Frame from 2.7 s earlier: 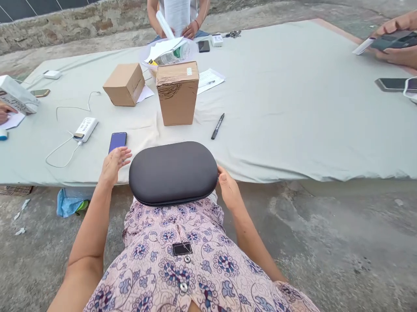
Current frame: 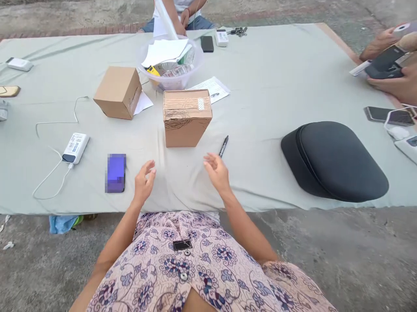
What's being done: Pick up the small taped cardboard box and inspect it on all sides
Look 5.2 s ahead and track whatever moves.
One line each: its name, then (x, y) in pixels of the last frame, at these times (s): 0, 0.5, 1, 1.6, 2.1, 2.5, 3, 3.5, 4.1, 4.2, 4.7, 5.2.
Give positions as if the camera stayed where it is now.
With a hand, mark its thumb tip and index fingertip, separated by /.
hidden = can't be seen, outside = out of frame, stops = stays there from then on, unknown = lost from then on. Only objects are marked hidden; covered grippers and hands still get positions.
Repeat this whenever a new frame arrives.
small taped cardboard box with scribbles: (186, 117) (185, 132) (169, 151) (170, 148) (171, 143) (173, 145) (179, 147) (171, 150) (169, 144) stops
left hand: (155, 171)/(153, 162) (180, 168)/(173, 149) (168, 186)/(171, 181) (155, 152)/(149, 142) (149, 145)/(150, 141) (149, 146)/(151, 142) (152, 153)/(155, 147) (185, 160)/(187, 138) (182, 154)/(181, 137) (180, 153)/(181, 138) (177, 151)/(181, 138) (177, 151)/(181, 138)
right hand: (203, 165)/(203, 156) (200, 157)/(209, 141) (177, 150)/(177, 133) (178, 145)/(181, 131) (181, 137)/(182, 126) (183, 139)/(184, 127) (196, 151)/(198, 143) (173, 180)/(173, 177) (187, 159)/(195, 138) (187, 156)/(193, 139) (193, 154)/(192, 141) (192, 154)/(192, 141)

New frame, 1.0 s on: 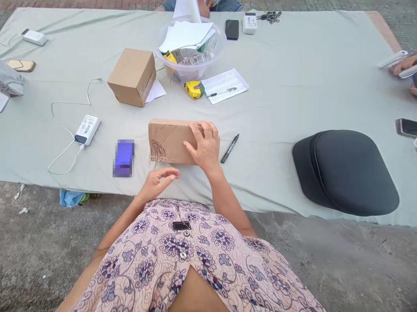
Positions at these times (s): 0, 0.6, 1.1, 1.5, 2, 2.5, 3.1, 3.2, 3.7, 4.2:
small taped cardboard box with scribbles: (177, 142) (179, 139) (181, 134) (182, 137) (188, 139) (180, 141) (178, 135) stops
left hand: (173, 176)/(177, 171) (165, 142)/(158, 131) (159, 133)/(160, 130) (159, 135)/(160, 131) (162, 142)/(164, 137) (193, 152)/(198, 130) (190, 146)/(192, 129) (188, 145)/(191, 130) (186, 143)/(191, 130) (186, 142)/(191, 130)
right hand: (186, 141)/(188, 125) (187, 137)/(192, 122) (192, 129)/(194, 117) (193, 131)/(196, 119) (205, 145)/(209, 137) (178, 170)/(178, 167) (195, 152)/(206, 132) (196, 149)/(204, 133) (202, 147)/(202, 134) (201, 147)/(202, 134)

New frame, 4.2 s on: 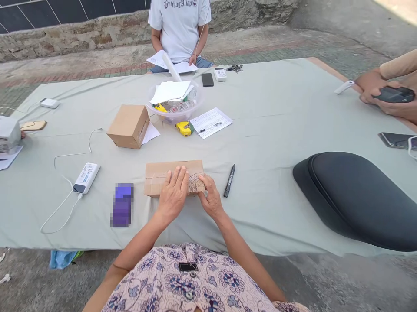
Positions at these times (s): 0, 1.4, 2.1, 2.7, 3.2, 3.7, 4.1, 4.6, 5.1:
small taped cardboard box with scribbles: (174, 178) (176, 178) (174, 180) (173, 179) (173, 179) (173, 179) (172, 180) (190, 181) (184, 186)
left hand: (183, 186)/(187, 173) (169, 192)/(162, 176) (153, 190)/(147, 178) (143, 194)/(126, 177) (104, 137)/(83, 126) (83, 206)/(80, 197) unknown
right hand: (199, 189)/(198, 177) (200, 190)/(201, 177) (199, 192)/(204, 178) (230, 157)/(223, 142) (255, 101)/(272, 84) (287, 256)/(278, 253) (200, 206)/(203, 186) (222, 200)/(222, 187) (203, 194)/(201, 192)

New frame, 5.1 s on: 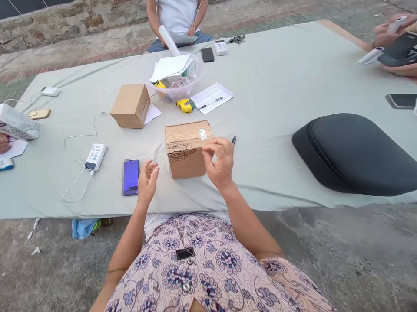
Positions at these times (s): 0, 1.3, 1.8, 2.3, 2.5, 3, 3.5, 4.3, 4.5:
left hand: (157, 167)/(152, 160) (178, 156)/(182, 147) (179, 155)/(180, 145) (184, 168)/(171, 157) (183, 170)/(172, 158) (179, 180)/(172, 163) (177, 161)/(177, 145) (173, 163)/(175, 147) (172, 169)/(173, 153)
right hand: (206, 149)/(204, 149) (210, 157)/(204, 151) (213, 153)/(211, 145) (201, 171)/(205, 157) (201, 172)/(206, 158) (184, 189)/(188, 193) (206, 165)/(216, 142) (203, 162)/(214, 144) (207, 164)/(213, 149)

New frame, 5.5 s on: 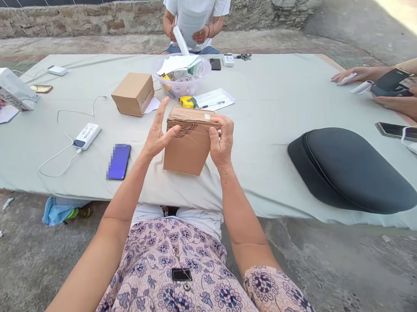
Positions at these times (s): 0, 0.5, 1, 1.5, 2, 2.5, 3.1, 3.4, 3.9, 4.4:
small taped cardboard box with scribbles: (190, 140) (191, 142) (189, 142) (190, 142) (189, 142) (189, 141) (189, 140) (187, 140) (172, 135) (178, 132)
left hand: (179, 130)/(172, 104) (175, 130)/(177, 121) (175, 129)/(176, 121) (174, 130)/(173, 119) (175, 134)/(168, 115) (179, 134)/(170, 113) (179, 162)/(167, 138) (175, 159)/(167, 138) (160, 152)/(167, 145) unknown

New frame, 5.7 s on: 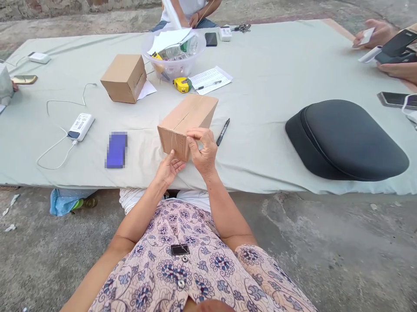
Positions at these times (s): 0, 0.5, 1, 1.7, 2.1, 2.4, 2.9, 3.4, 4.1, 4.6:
small taped cardboard box with scribbles: (187, 124) (180, 125) (181, 128) (160, 125) (174, 126) (178, 124) (186, 133) (186, 134) (183, 134) (193, 128)
left hand: (175, 148)/(177, 153) (172, 148)/(159, 141) (170, 133)/(157, 118) (151, 138)/(143, 133) (163, 152)/(152, 137) (162, 145)/(157, 133) (179, 148)/(172, 141) (171, 144)/(171, 140) (161, 144)/(152, 133) (156, 146)/(160, 138)
right hand: (191, 136)/(186, 136) (206, 128)/(207, 118) (209, 125)/(206, 122) (182, 149)/(181, 137) (183, 158)/(184, 142) (177, 160)/(178, 163) (201, 141)/(229, 123) (205, 138)/(219, 125) (203, 154)/(204, 148) (222, 146)/(224, 136)

